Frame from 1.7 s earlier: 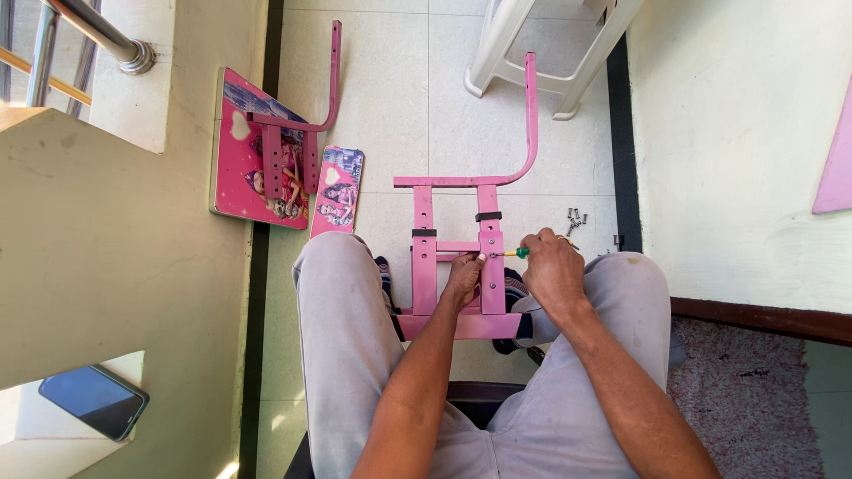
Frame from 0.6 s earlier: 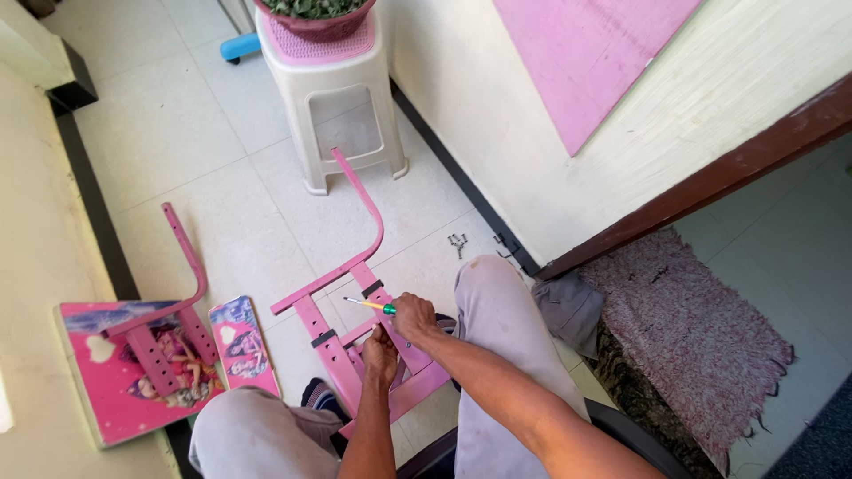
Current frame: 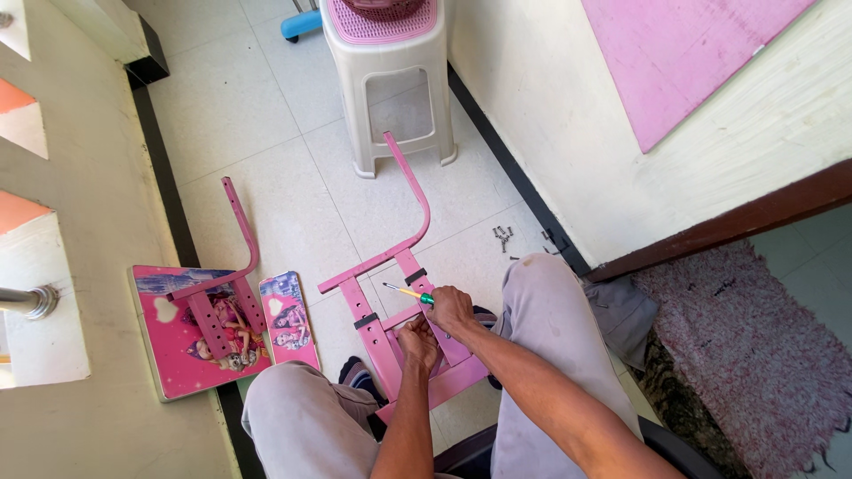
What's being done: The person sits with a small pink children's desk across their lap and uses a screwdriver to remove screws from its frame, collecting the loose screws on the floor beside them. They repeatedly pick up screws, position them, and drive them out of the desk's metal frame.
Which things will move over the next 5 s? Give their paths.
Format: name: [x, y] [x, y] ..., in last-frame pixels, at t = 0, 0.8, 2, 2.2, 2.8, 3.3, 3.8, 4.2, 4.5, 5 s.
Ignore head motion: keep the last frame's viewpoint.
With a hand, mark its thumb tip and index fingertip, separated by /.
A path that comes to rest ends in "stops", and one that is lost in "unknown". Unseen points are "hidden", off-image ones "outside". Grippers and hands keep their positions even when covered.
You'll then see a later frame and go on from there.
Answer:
green and yellow screwdriver: [417, 295] [417, 244] [415, 283] [414, 282] [414, 276] [415, 276] [415, 273] [418, 272] stops
small metal screw: hidden [407, 277] [397, 298] [399, 298] [402, 294] stops
left hand: [417, 319]/[424, 314] [410, 299]/[411, 295] [384, 301]/[390, 296] [385, 301]/[391, 295] [396, 301]/[398, 289] [389, 297]/[401, 286] [393, 299]/[402, 289] [402, 298]/[402, 288] [404, 300]/[402, 286] [402, 298]/[405, 282]
right hand: [432, 315]/[439, 307] [412, 272]/[414, 270] [406, 307]/[409, 296] [404, 308]/[406, 296] [408, 298]/[424, 308] [410, 297]/[424, 305] [410, 295]/[420, 302] [412, 295]/[417, 300] [413, 292]/[422, 302] [415, 290]/[424, 302]

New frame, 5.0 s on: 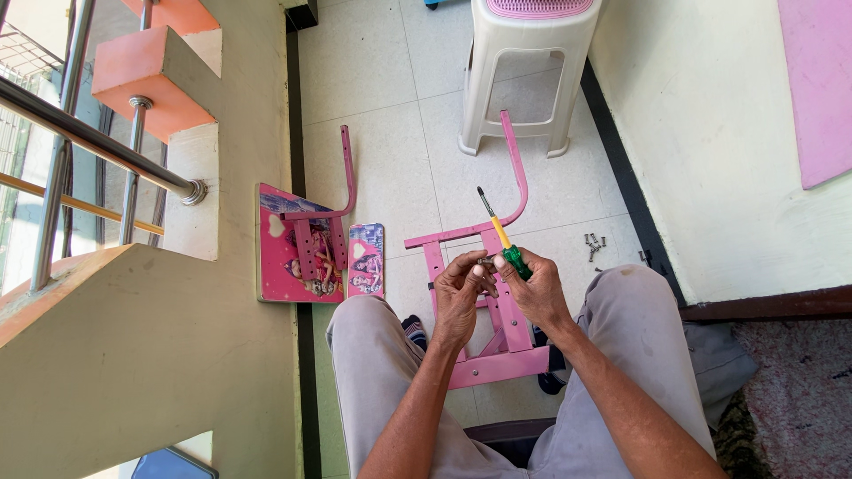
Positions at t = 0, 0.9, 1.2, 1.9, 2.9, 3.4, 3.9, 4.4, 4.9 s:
green and yellow screwdriver: [505, 241] [633, 230] [613, 252] [608, 191] [509, 287] [511, 281] [495, 280] stops
small metal screw: [486, 261] [617, 242] [603, 262] hidden hidden hidden hidden hidden hidden
small metal screw: hidden [501, 269] [501, 269] [501, 269] [489, 290] stops
left hand: [483, 267]/[488, 253] [466, 261]/[479, 257] [471, 270]/[483, 268] [482, 297]/[486, 306] [479, 289]/[491, 295] stops
right hand: [497, 262]/[500, 277] [619, 247]/[624, 245] [602, 265]/[608, 264] [607, 205]/[614, 205] [512, 289]/[522, 289] [516, 271]/[538, 285] [496, 278]/[515, 280] [503, 286]/[516, 282] [507, 279]/[524, 286]

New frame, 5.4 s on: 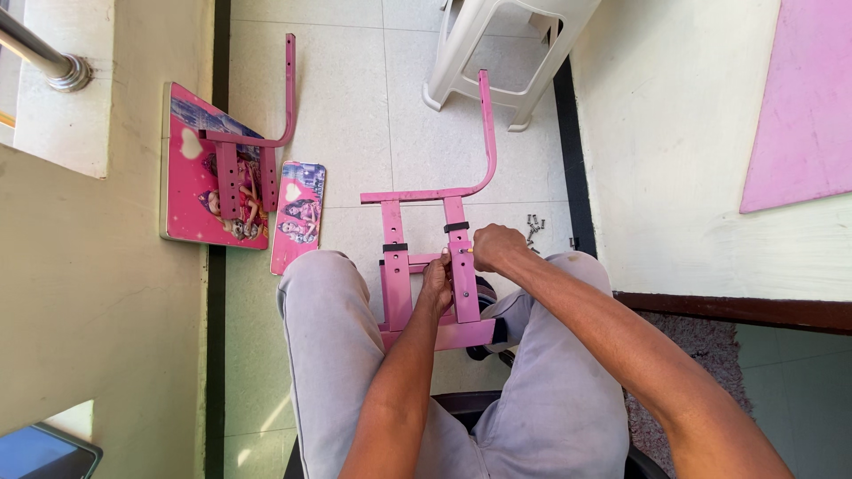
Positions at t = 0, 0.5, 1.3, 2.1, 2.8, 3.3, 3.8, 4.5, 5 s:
right hand: [489, 264]/[489, 256] [488, 257]/[493, 254] [485, 242]/[488, 252] [490, 256]/[485, 255] [484, 251]/[488, 254] [484, 248]/[503, 258] [480, 260]/[490, 266] [476, 228]/[486, 247] [489, 258]/[489, 257]

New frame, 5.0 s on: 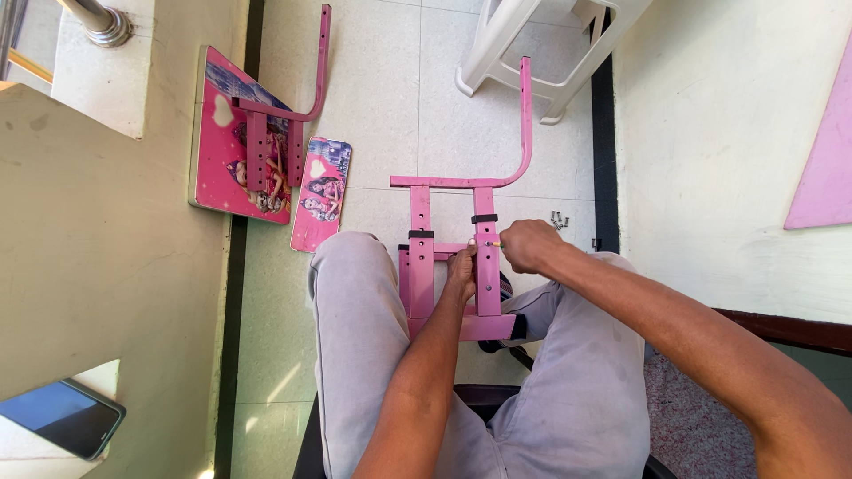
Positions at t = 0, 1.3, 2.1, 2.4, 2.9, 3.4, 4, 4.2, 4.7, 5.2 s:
right hand: [517, 256]/[517, 255] [507, 252]/[509, 253] [511, 241]/[535, 255] [502, 248]/[518, 250] [509, 249]/[526, 249] [525, 256]/[517, 253] [509, 242]/[535, 262] [515, 252]/[531, 259] [508, 254]/[521, 258] [507, 246]/[531, 266]

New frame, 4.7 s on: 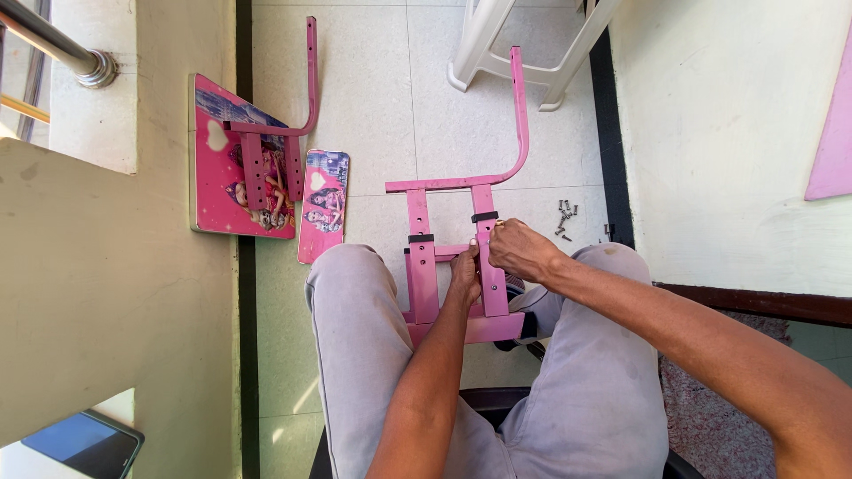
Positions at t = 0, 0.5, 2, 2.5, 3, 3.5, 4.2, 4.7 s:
right hand: [509, 247]/[522, 250] [507, 239]/[534, 257] [510, 238]/[532, 250] [511, 240]/[516, 244] [499, 252]/[516, 239] [515, 242]/[521, 240] [509, 246]/[502, 221] [511, 237]/[527, 236]

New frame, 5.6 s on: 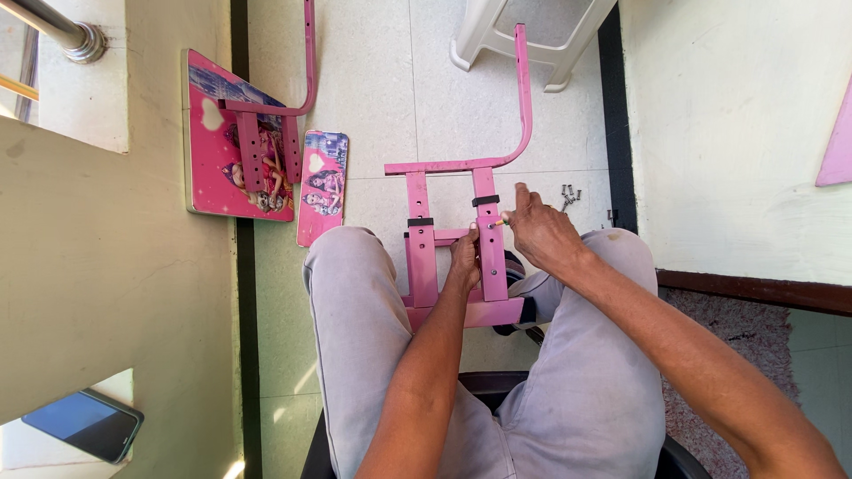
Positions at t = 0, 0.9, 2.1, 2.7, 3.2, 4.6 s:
right hand: [505, 213]/[524, 188] [527, 231]/[515, 224] [515, 214]/[517, 199] [519, 220]/[514, 203] [519, 212]/[523, 200] [523, 230]/[521, 211]

